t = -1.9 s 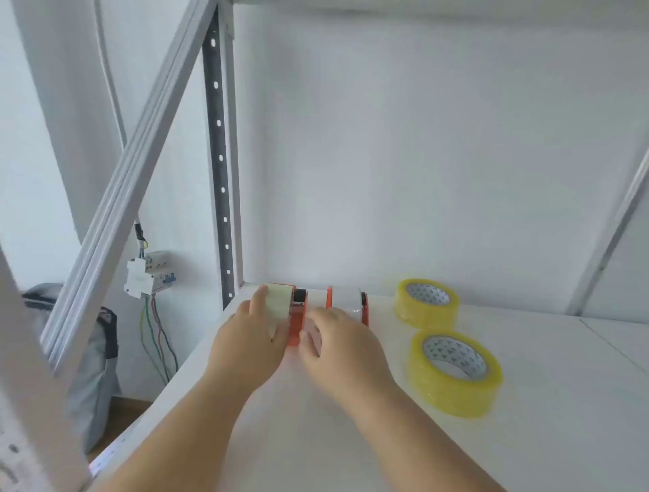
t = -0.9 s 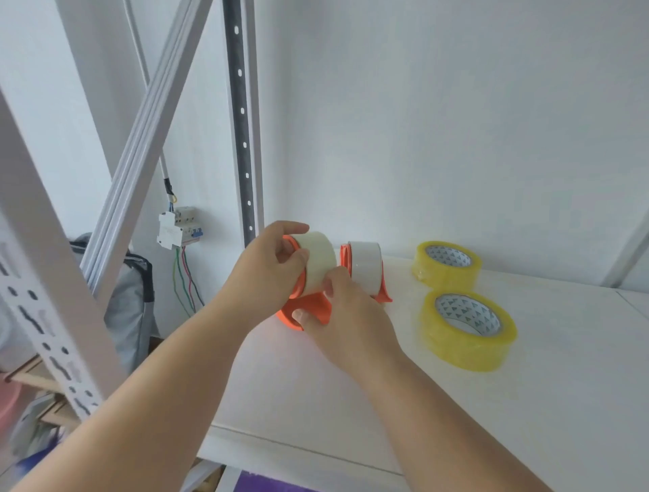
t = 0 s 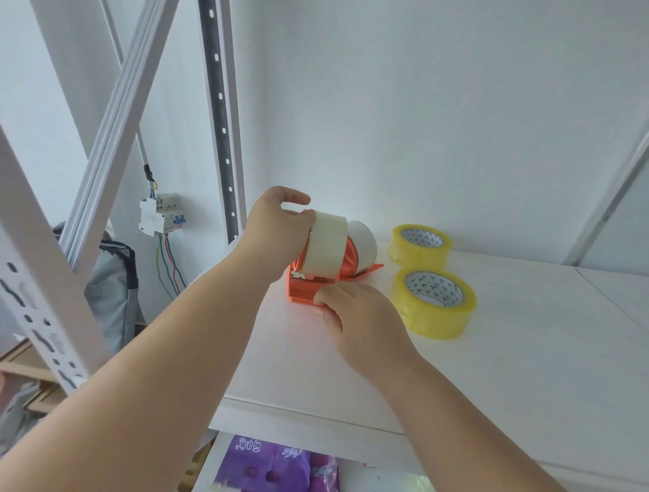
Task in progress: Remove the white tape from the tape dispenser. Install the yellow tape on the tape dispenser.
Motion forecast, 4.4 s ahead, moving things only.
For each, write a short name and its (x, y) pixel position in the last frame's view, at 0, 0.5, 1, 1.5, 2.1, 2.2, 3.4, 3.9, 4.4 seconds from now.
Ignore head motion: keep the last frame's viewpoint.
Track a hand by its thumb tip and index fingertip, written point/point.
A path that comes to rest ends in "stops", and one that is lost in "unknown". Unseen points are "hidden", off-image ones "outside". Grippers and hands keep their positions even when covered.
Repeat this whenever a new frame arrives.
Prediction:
orange tape dispenser with black roller: (306, 284) (312, 278) (317, 287) (306, 277) (302, 275) (305, 275) (340, 301) (348, 305) (353, 299)
white tape roll: (324, 244) (331, 241) (337, 246) (323, 217) (301, 198) (305, 197) (392, 231) (453, 247) (474, 254)
left hand: (309, 208)/(310, 199) (315, 204)/(318, 192) (343, 271)/(334, 214) (325, 241)/(307, 202) (297, 170)/(287, 180) (301, 170)/(292, 176) (339, 198)/(345, 192) (357, 210)/(360, 195) (353, 212)/(354, 197)
right hand: (328, 307)/(323, 310) (330, 302)/(328, 303) (331, 302)/(323, 300) (324, 313)/(318, 315) (307, 327)/(307, 315) (312, 311)/(311, 296) (387, 235)/(403, 198) (437, 240)/(470, 208) (462, 243)/(493, 218)

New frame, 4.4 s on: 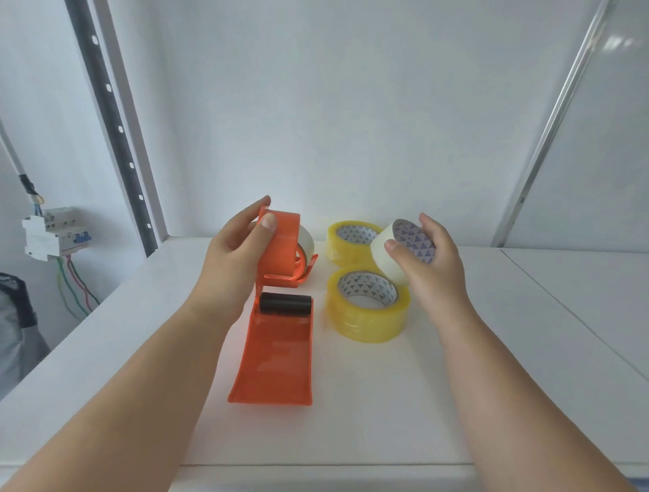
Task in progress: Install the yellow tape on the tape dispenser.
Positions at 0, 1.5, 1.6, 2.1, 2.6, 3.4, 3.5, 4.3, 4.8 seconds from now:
orange tape dispenser with black roller: (280, 314) (293, 340) (292, 343) (288, 352) (288, 352) (286, 369) (287, 371) (281, 386) (284, 397)
white tape roll: (402, 251) (457, 315) stops
yellow tape roll: (367, 303) (368, 327) (365, 328) (363, 334) (351, 292) (320, 289) (313, 295) (281, 295) (291, 316)
left hand: (269, 218)/(272, 200) (272, 225)/(273, 207) (271, 229)/(272, 209) (261, 240)/(261, 217) (268, 234)/(267, 216) (241, 232)/(257, 222) (247, 232)/(262, 225) (250, 237)/(279, 235) (257, 248)/(292, 244)
right hand: (390, 240)/(419, 210) (336, 303)/(343, 289) (325, 290)/(345, 299) (330, 294)/(352, 301) (352, 252)/(363, 263) (325, 323)/(322, 302) (323, 323)/(322, 311) (302, 327)/(295, 310) (294, 290)/(305, 219)

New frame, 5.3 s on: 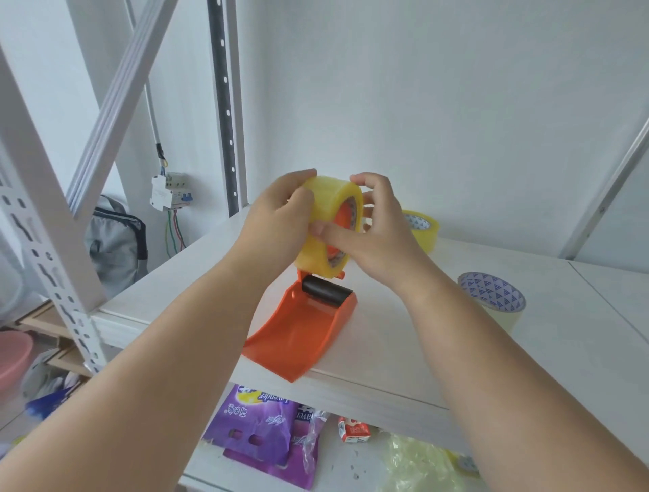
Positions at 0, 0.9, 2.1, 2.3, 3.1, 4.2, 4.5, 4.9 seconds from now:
orange tape dispenser with black roller: (306, 317) (332, 290) (306, 290) (302, 288) (302, 292) (300, 289) (300, 291) (303, 294)
yellow tape roll: (331, 225) (364, 214) (307, 229) (301, 232) (275, 250) (281, 253) (282, 259) (288, 264)
left hand: (301, 193)/(323, 166) (346, 189)/(358, 199) (290, 176)/(297, 200) (284, 186)/(289, 228) (258, 207)/(286, 205) (321, 224)/(297, 214) (334, 237)/(313, 219) (338, 246)/(320, 227)
right hand: (309, 225)/(345, 176) (348, 222)/(385, 165) (335, 216)/(327, 192) (331, 220)/(324, 197) (332, 233)/(326, 219) (332, 258)/(327, 239) (331, 266)/(322, 252) (331, 273)/(323, 251)

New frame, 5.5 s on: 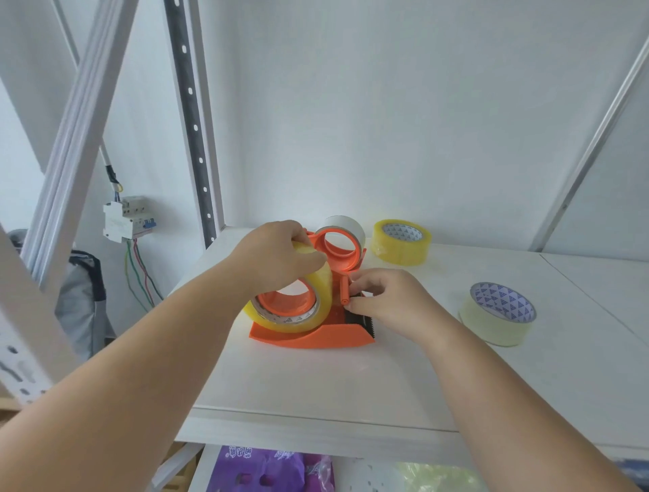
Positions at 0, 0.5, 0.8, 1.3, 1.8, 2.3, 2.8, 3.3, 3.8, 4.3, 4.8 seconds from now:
orange tape dispenser with black roller: (324, 329) (331, 326) (333, 328) (334, 329) (334, 329) (336, 330) (340, 329) (344, 323) (358, 319) stops
yellow tape roll: (289, 294) (295, 291) (298, 292) (301, 293) (302, 293) (303, 293) (305, 291) (297, 290) (320, 290) (328, 300) (326, 300)
left hand: (321, 253)/(309, 252) (326, 252)/(315, 251) (329, 249)/(319, 251) (333, 248)/(323, 249) (333, 250)/(321, 249) (329, 246)/(318, 251) (348, 246)/(333, 251) (293, 240)/(330, 241) (317, 236)/(332, 248) (366, 252)/(343, 241) (357, 253)/(359, 249)
right hand: (344, 303)/(341, 296) (353, 302)/(342, 289) (351, 304)/(349, 297) (357, 294)/(355, 301) (361, 294)/(361, 308) (353, 300)/(353, 295) (364, 289)/(363, 294) (391, 279)/(393, 287) (415, 274)/(403, 275) (379, 270)/(373, 274) (390, 278)/(389, 278)

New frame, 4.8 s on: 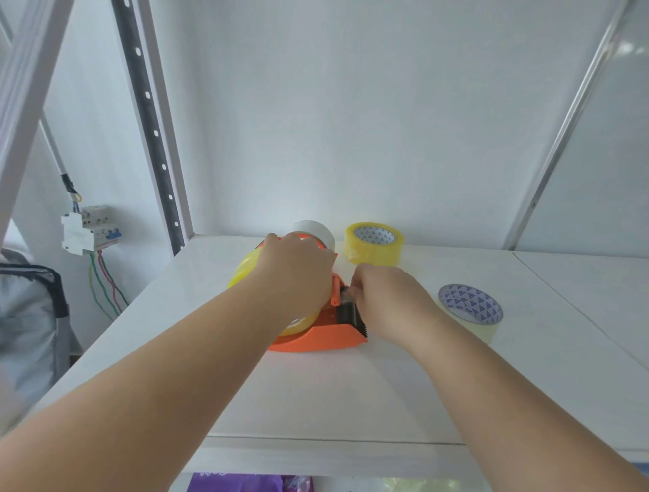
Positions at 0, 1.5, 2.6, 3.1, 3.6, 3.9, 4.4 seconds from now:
orange tape dispenser with black roller: (327, 331) (331, 327) (342, 328) (345, 331) (351, 326) (359, 320) (362, 327)
yellow tape roll: (289, 309) (290, 303) (303, 304) (310, 314) (306, 304) (310, 293) (324, 311)
left hand: (319, 259)/(324, 254) (332, 283)/(322, 255) (336, 257)/(345, 238) (370, 284)/(343, 253) (355, 280)/(344, 246) (333, 264)/(325, 239) (385, 296)/(335, 248)
right hand: (356, 283)/(356, 283) (362, 282)/(365, 264) (388, 276)/(373, 250) (366, 278)/(361, 261) (394, 266)/(374, 244) (426, 267)/(410, 245) (428, 265)/(420, 245)

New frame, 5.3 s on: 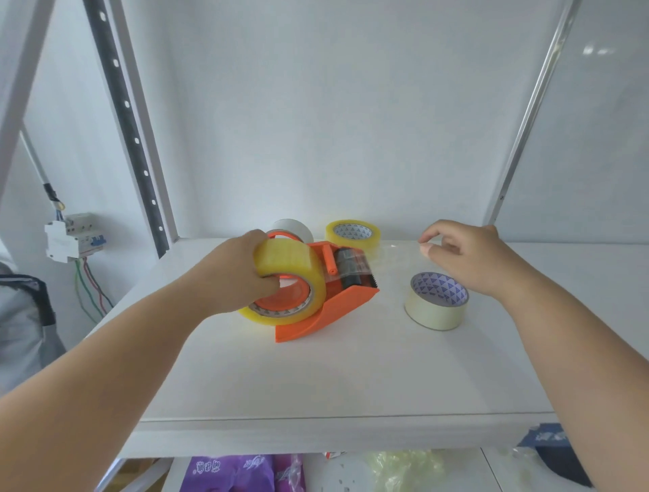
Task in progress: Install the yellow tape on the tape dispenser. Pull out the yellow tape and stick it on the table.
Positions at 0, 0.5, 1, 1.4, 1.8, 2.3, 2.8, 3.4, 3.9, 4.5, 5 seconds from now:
orange tape dispenser with black roller: (331, 299) (337, 251) (327, 223) (312, 221) (312, 217) (346, 214) (349, 253) (314, 195) (280, 165) (273, 174) (267, 177)
yellow tape roll: (284, 283) (282, 265) (303, 272) (293, 269) (316, 266) (357, 255) (357, 252) (327, 206) (297, 175) (287, 183) (282, 186)
yellow tape roll: (353, 236) (353, 236) (353, 236) (353, 236) (353, 236) (353, 236) (353, 236) (357, 245) (354, 274) (354, 298) (354, 298)
orange dispenser with whitish tape: (289, 233) (289, 233) (289, 233) (289, 233) (289, 233) (289, 233) (289, 233) (289, 233) (289, 233) (289, 233) (298, 246)
left hand: (275, 272)/(272, 255) (284, 258)/(278, 242) (296, 263)/(297, 266) (286, 258)/(290, 264) (307, 258)/(311, 272) (357, 222)/(335, 153) (338, 223)/(336, 222) (315, 178)/(304, 156) (283, 146)/(268, 124) (274, 157)/(263, 138) (269, 158)/(258, 139)
right hand: (423, 242)/(418, 248) (411, 214)/(397, 226) (347, 229)/(322, 225) (302, 279)/(321, 220) (336, 254)/(318, 227) (350, 231)/(333, 198) (345, 232)/(328, 175) (354, 244)/(349, 244) (355, 275)/(343, 279) (284, 229)/(283, 222) (277, 246)/(273, 229)

